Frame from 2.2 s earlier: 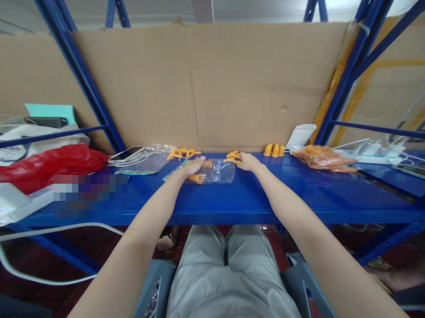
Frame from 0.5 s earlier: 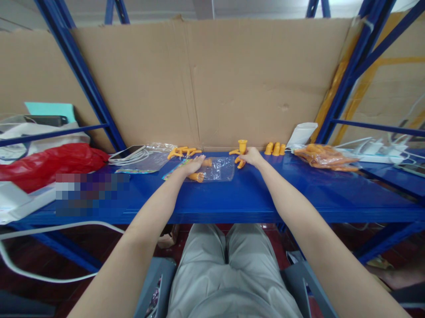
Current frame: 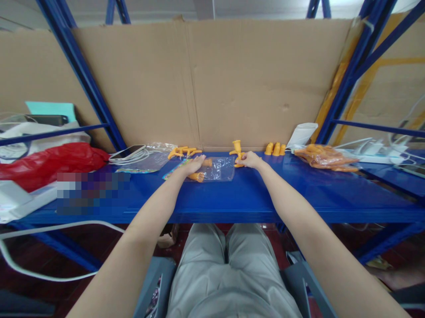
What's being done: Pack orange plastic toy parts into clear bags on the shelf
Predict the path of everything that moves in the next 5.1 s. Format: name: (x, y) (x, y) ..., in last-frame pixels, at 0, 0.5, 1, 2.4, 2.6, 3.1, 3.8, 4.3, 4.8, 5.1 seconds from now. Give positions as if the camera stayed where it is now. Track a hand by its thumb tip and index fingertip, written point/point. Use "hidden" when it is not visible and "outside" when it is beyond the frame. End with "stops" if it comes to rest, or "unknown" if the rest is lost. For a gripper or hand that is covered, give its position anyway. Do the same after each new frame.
orange plastic toy horn part: (238, 151) (232, 161) (239, 147) (219, 164) (219, 163) (220, 162) (221, 162) (220, 160) (224, 160) (226, 159)
left hand: (204, 156)/(204, 156) (204, 155)/(205, 155) (204, 156)/(204, 155) (204, 149)/(207, 155) (204, 149)/(208, 155) (205, 149)/(210, 156) (216, 155)/(216, 157) (219, 150)/(218, 152) (221, 149)/(221, 150) (223, 147)/(224, 149)
right hand: (236, 161)/(239, 165) (238, 166)/(237, 168) (244, 153)/(245, 155) (229, 166)/(228, 166) (229, 166)/(228, 165) (229, 165)/(228, 163) (229, 164)/(228, 164) (229, 162)/(228, 160) (230, 164)/(230, 165) (234, 163)/(233, 162)

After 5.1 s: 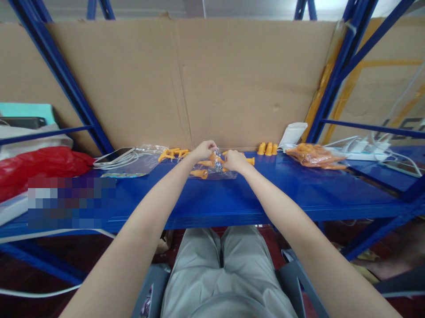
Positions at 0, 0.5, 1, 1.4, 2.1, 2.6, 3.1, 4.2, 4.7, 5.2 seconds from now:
orange plastic toy horn part: (218, 160) (222, 163) (221, 165) (219, 166) (213, 164) (213, 163) (210, 165) (208, 165) (206, 164) (204, 164)
left hand: (215, 149)/(216, 150) (201, 160)/(202, 162) (198, 160)/(202, 162) (199, 160)/(201, 162) (196, 160)/(198, 161) (198, 158)/(198, 159) (197, 160)/(196, 156) stops
right hand: (226, 164)/(225, 163) (225, 166)/(228, 165) (225, 167)/(226, 168) (227, 169)/(227, 168) (216, 171)/(212, 160) (218, 168)/(220, 171) (213, 171)/(216, 170) (210, 172)/(213, 162) (206, 172)/(210, 166) (207, 171)/(208, 169)

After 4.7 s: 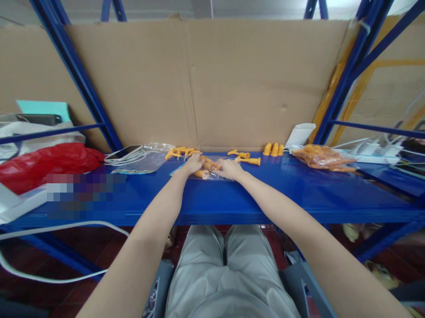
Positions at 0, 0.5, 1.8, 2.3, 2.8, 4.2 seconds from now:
right hand: (212, 170)/(216, 165) (213, 170)/(214, 167) (214, 170)/(208, 169) (217, 168)/(214, 168) (217, 170)/(219, 168) (238, 160)/(237, 163)

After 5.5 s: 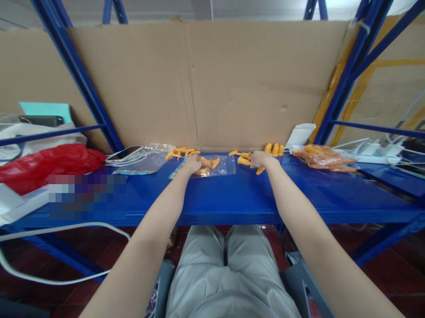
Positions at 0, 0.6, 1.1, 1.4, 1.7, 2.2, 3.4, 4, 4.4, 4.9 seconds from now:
orange plastic toy horn part: hidden (230, 164) (228, 165) (226, 166) (220, 170) (216, 171) hidden hidden hidden hidden
orange plastic toy horn part: (240, 155) (240, 155) (240, 155) (240, 155) (240, 155) (240, 155) (240, 155) (242, 155) (246, 156) (248, 164)
left hand: (199, 159)/(198, 154) (201, 159)/(200, 155) (202, 159)/(203, 154) (203, 158)/(204, 155) (203, 157)/(204, 155) (201, 155)/(203, 155) (202, 153)/(203, 153) (205, 153)/(208, 153) stops

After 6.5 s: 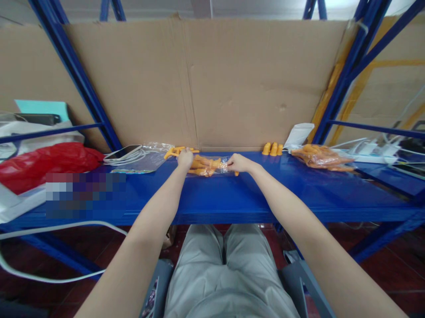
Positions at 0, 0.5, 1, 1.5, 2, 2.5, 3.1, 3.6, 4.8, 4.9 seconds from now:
left hand: (187, 146)/(192, 149) (194, 144)/(197, 149) (200, 147)/(200, 152) (213, 163)/(213, 161) (214, 159)/(212, 159) (215, 156)/(211, 158) (216, 158)/(212, 159) (214, 158)/(213, 159) (194, 152)/(192, 156) (194, 151)/(193, 155)
right hand: (227, 168)/(233, 170) (223, 166)/(223, 168) (224, 166)/(218, 164) (226, 169)/(216, 165) (221, 168)/(215, 161) (223, 168)/(210, 158) (222, 169)/(214, 169) (219, 174)/(212, 162) unknown

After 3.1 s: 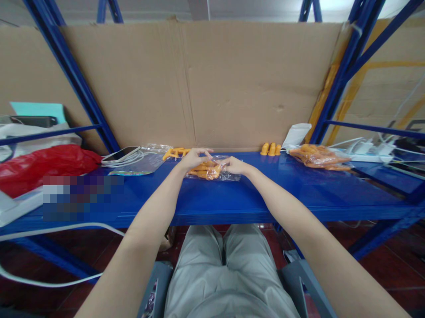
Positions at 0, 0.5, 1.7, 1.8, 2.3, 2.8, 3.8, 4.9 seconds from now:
clear plastic bag with orange toy parts: (209, 170) (209, 170) (208, 167) (208, 167) (208, 167) (209, 167) (218, 171) (224, 173)
left hand: (214, 158)/(210, 160) (213, 159)/(211, 160) (192, 153)/(191, 157) (193, 153)/(192, 156) (194, 156)/(195, 156) (194, 160)/(195, 156) (217, 164)/(215, 157) (209, 160)/(209, 161)

